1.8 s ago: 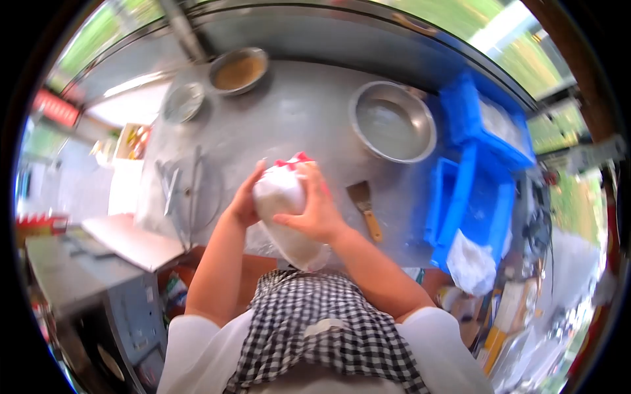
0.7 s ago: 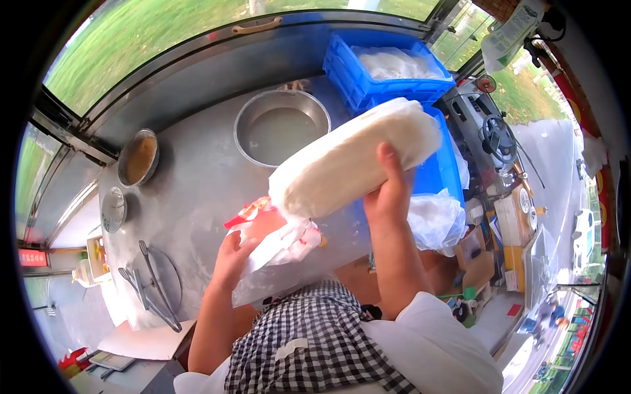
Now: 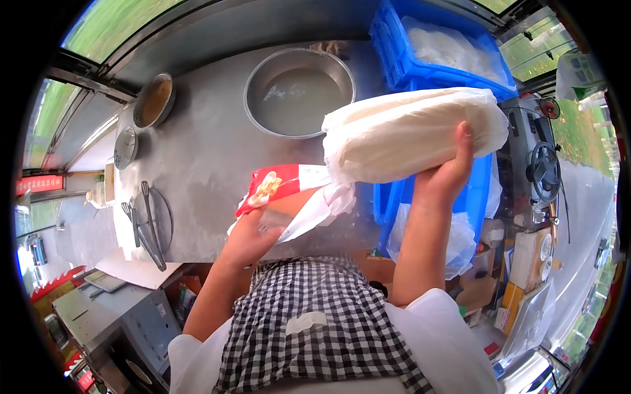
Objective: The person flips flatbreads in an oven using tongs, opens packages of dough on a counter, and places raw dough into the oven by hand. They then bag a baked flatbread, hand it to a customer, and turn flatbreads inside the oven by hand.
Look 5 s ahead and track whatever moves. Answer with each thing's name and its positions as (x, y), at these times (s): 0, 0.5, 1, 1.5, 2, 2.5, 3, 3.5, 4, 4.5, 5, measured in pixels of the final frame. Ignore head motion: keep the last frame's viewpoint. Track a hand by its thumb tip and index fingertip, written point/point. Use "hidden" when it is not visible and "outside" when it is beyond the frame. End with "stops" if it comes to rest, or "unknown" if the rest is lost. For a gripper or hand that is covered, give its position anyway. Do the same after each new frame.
red and white plastic dough bag: (291, 200) (296, 199) (266, 213) (272, 206) (277, 203) (279, 203) (267, 209) (264, 205) (252, 209) (247, 232) (241, 219)
thick plastic-wrapped stack of oblong dough: (412, 135) (409, 131) (477, 108) (470, 139) (447, 122) stops
thin plastic-wrapped stack of oblong dough: hidden hidden hidden hidden hidden hidden hidden hidden (251, 214) (229, 214) (458, 171)
left hand: (278, 231)/(267, 203) (327, 204)/(334, 193) (285, 236)/(288, 232) (299, 229)/(304, 220) (301, 228)/(307, 219) (304, 229)/(307, 207) (279, 216)/(275, 199) (227, 209)/(214, 186) (215, 194)/(216, 192) (199, 202)/(203, 201) (187, 217)/(191, 220)
right hand: (470, 125)/(462, 108) (469, 114)/(460, 96) (535, 132)/(520, 112) (510, 146)/(500, 138) (479, 124)/(468, 125) (472, 134)/(467, 140) (321, 190)/(309, 185) (265, 217)/(261, 200) (257, 221)/(258, 202) (249, 237)/(249, 217) (465, 171)/(464, 164)

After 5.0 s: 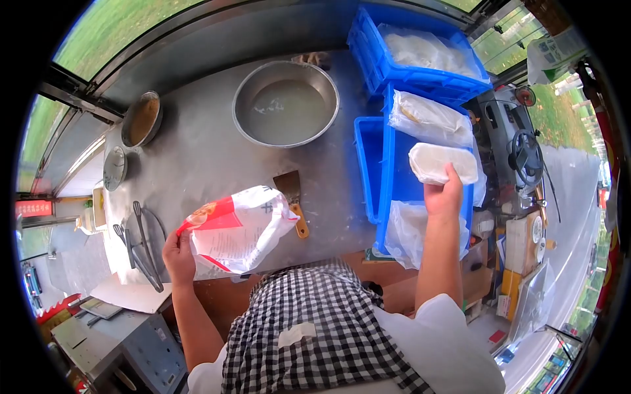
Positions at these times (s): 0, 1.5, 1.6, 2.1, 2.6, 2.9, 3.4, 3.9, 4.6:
red and white plastic dough bag: (238, 230) (198, 299) (197, 319) (252, 363) outside outside (369, 375) (359, 365) (356, 353)
thin plastic-wrapped stack of oblong dough: (443, 164) (425, 163) stops
left hand: (184, 230)/(188, 233) (187, 295)/(192, 283) (179, 320)/(188, 307) (257, 375)/(254, 374) outside outside (374, 374)/(378, 372) (361, 363)/(363, 366) (358, 350)/(360, 355)
right hand: (450, 162)/(447, 156) (209, 325)/(192, 280) (216, 333)/(189, 298) (247, 356)/(243, 357) outside outside (324, 379)/(323, 374) (329, 348)/(330, 345) (324, 347)/(324, 343)

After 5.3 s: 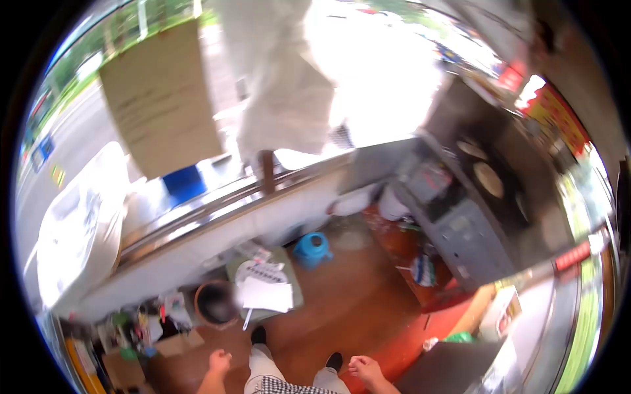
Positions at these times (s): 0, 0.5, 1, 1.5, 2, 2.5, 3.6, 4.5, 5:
left hand: (231, 355)/(225, 352) (270, 306)/(268, 300) (355, 361)/(352, 360) (398, 374)/(397, 371) outside outside unknown
right hand: (353, 360)/(350, 360) outside outside unknown

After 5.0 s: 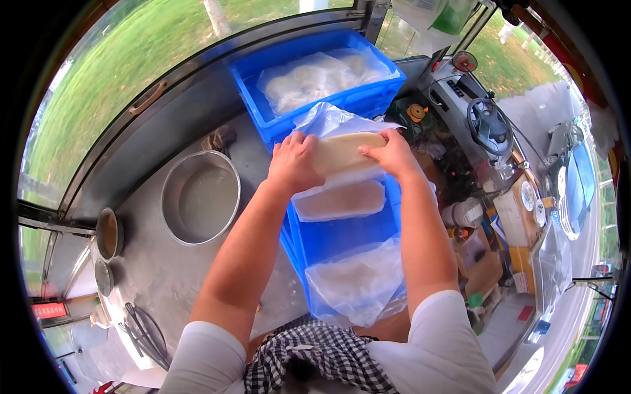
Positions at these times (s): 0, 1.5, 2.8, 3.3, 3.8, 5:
oblong raw dough piece: (344, 153) (189, 374) outside outside stops
left hand: (318, 177)/(315, 141) outside outside outside outside outside
right hand: (361, 148)/(375, 138) outside outside unknown

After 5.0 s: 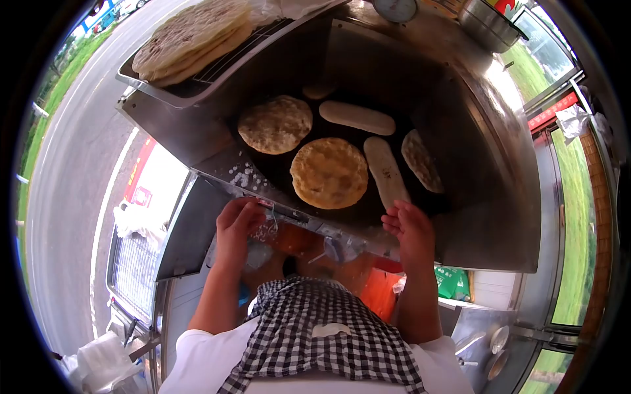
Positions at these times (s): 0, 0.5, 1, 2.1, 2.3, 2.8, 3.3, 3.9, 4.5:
oblong dough piece with dark specks: (386, 174) (404, 168) stops
pale round flatbread: (275, 124) (275, 124) (275, 124) (281, 144) (283, 147) (298, 162) stops
golden round flatbread: (329, 173) (329, 173) (329, 173) (329, 173) (329, 173) (329, 173) (373, 187) (381, 190) (398, 206)
left hand: (249, 204)/(255, 202) (251, 228)/(255, 225) (275, 291)/(277, 286) (285, 161)/(267, 141) (282, 168)/(271, 143) (335, 192)/(335, 169) (359, 194)/(356, 169) (382, 196)/(360, 180) (370, 212)/(362, 192)
right hand: (402, 210)/(396, 203) (377, 249)/(370, 240) (354, 283)/(347, 274) (342, 297)/(343, 286) (346, 295)/(347, 285) (348, 283)/(350, 275) (363, 283)/(364, 276) (373, 283)/(373, 276) (370, 285)/(369, 280)

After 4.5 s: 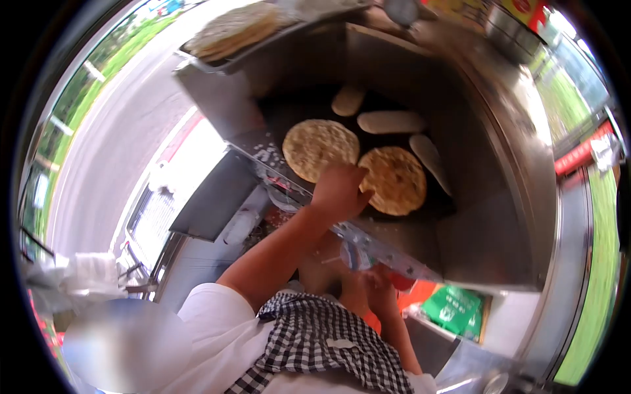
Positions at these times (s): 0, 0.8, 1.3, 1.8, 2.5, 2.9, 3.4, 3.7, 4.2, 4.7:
left hand: (368, 193)/(364, 173) (241, 313)/(237, 303) (201, 351)/(199, 346) (208, 366)/(207, 364) (179, 371)/(178, 368) (169, 366)/(169, 363) (176, 353)/(178, 351) (183, 340)/(185, 337) (242, 348)/(243, 343) (230, 366)/(233, 365)
right hand: (361, 277)/(363, 273) (278, 287)/(279, 283) (209, 323)/(210, 319) (187, 320)/(189, 315) (167, 329)/(168, 323) (166, 334)/(168, 329) (179, 312)/(182, 308) (192, 289)/(196, 284) (223, 261)/(224, 257) (195, 328)/(197, 322)

